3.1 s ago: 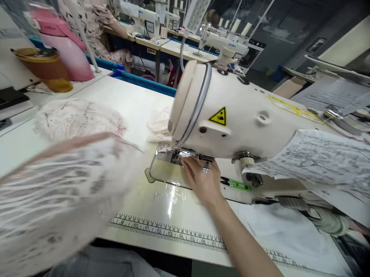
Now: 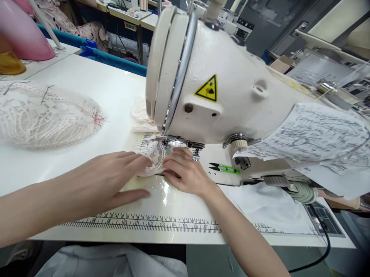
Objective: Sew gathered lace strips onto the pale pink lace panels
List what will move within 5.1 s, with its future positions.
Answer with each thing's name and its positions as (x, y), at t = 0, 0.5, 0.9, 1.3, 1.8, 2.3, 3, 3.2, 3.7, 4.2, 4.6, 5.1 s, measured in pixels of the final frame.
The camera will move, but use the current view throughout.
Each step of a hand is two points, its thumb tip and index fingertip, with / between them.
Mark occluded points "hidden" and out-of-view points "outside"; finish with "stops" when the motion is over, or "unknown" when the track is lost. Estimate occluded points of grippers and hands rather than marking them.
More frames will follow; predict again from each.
pale pink lace panel: (151, 155) (152, 155) (153, 155) (153, 154) (150, 152) (150, 147) (151, 146) (151, 145) (151, 142) (149, 142) (146, 139) (147, 138)
right hand: (166, 168)/(162, 171) (165, 166)/(160, 169) (166, 166)/(159, 168) (168, 164)/(162, 166) (162, 164)/(155, 168) (162, 160)/(155, 165) (167, 159)/(159, 161) (168, 158)/(161, 159) (172, 155)/(164, 154) (170, 156)/(163, 156) (164, 155)/(159, 157) (161, 158)/(157, 163)

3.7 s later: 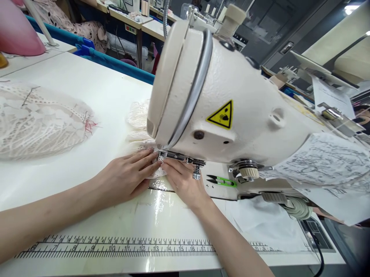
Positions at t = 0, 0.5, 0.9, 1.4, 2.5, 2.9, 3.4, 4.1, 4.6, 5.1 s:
pale pink lace panel: (147, 152) (144, 153) (141, 150) (143, 148) (145, 146) (145, 146) (145, 145) (144, 142) (143, 141) (143, 138)
left hand: (151, 175)/(161, 163) (149, 175)/(156, 171) (147, 172)/(155, 168) (141, 173)/(157, 164) (149, 173)/(162, 162) (148, 173)/(162, 165) (141, 169)/(156, 163) (142, 172)/(159, 164) (149, 170)/(157, 159) (150, 171)/(158, 160)
right hand: (168, 167)/(161, 166) (167, 168)/(159, 168) (160, 167)/(155, 169) (157, 171)/(152, 176) (168, 165)/(162, 166) (169, 164)/(164, 165) (159, 169)/(151, 171) (159, 168)/(153, 172) (165, 165)/(157, 167) (164, 166)/(160, 164)

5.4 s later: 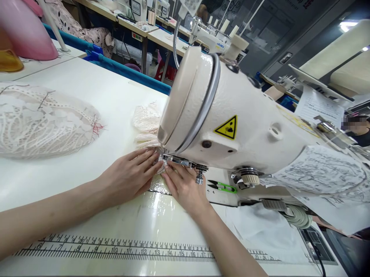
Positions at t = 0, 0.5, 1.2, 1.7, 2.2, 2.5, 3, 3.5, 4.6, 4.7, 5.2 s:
pale pink lace panel: (49, 122) (49, 122) (49, 122) (49, 122) (49, 122) (34, 118) (139, 229) (139, 210) (143, 187) (143, 187) (146, 182)
left hand: (155, 173)/(162, 163) (151, 175)/(163, 168) (151, 174)/(162, 161) (151, 173)/(161, 158) (146, 127)/(156, 119) (67, 140)/(77, 128) (143, 209)/(154, 197) (146, 187)/(159, 173) (150, 173)/(164, 164) (150, 173)/(164, 164) (150, 177)/(163, 173)
right hand: (164, 171)/(166, 166) (162, 173)/(163, 166) (159, 171)/(162, 162) (167, 170)/(170, 166) (177, 165)/(174, 166) (176, 165)/(173, 164) (176, 169)/(168, 165) (173, 178)/(161, 179) (177, 172)/(166, 170) stops

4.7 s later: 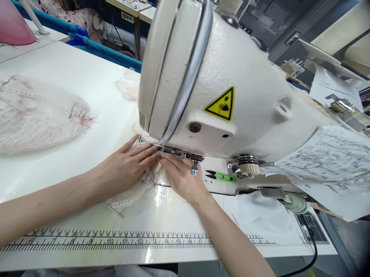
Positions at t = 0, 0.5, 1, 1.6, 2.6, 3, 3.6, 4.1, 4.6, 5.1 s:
pale pink lace panel: (136, 180) (139, 176) (141, 162) (145, 160) (148, 159) (147, 158) (143, 158) (140, 155) stops
left hand: (145, 165)/(159, 156) (143, 169)/(157, 165) (125, 179)/(132, 175) (135, 163)/(152, 166) (141, 173)/(158, 160) (140, 167)/(159, 157) (132, 167)/(154, 158) (138, 167)/(155, 157) (143, 167)/(154, 156) (146, 165)/(155, 154)
right hand: (172, 164)/(161, 161) (172, 165)/(160, 161) (161, 170)/(154, 167) (161, 168)/(154, 171) (165, 166)/(156, 169) (164, 164)/(157, 166) (156, 164)/(150, 164) (159, 164)/(153, 166) (168, 164)/(159, 165) (169, 162)/(160, 162)

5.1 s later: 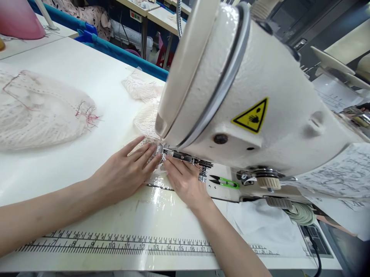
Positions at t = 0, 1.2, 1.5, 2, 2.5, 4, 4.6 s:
left hand: (151, 168)/(160, 156) (149, 163)/(155, 164) (145, 167)/(144, 173) (148, 175)/(164, 163) (143, 170)/(163, 160) (152, 172)/(165, 161) (152, 169)/(158, 169)
right hand: (173, 165)/(164, 164) (171, 164)/(162, 162) (162, 169)/(158, 174) (151, 181)/(149, 186) (151, 183)/(145, 186) (170, 168)/(166, 170) (163, 171)/(157, 176)

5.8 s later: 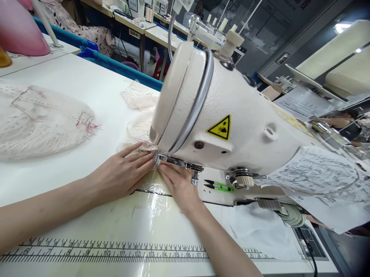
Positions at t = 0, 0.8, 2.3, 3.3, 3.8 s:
pale pink lace panel: (140, 154) (140, 151) (143, 146) (141, 139) (141, 139)
pale pink lace panel: (43, 123) (43, 123) (43, 123) outside outside
left hand: (148, 171)/(155, 164) (149, 173)/(158, 162) (148, 169)/(159, 160) (43, 127)/(48, 142) unknown
right hand: (161, 167)/(156, 169) (163, 164)/(159, 162) (162, 170)/(163, 164) (169, 167)/(167, 164) (170, 168)/(166, 164)

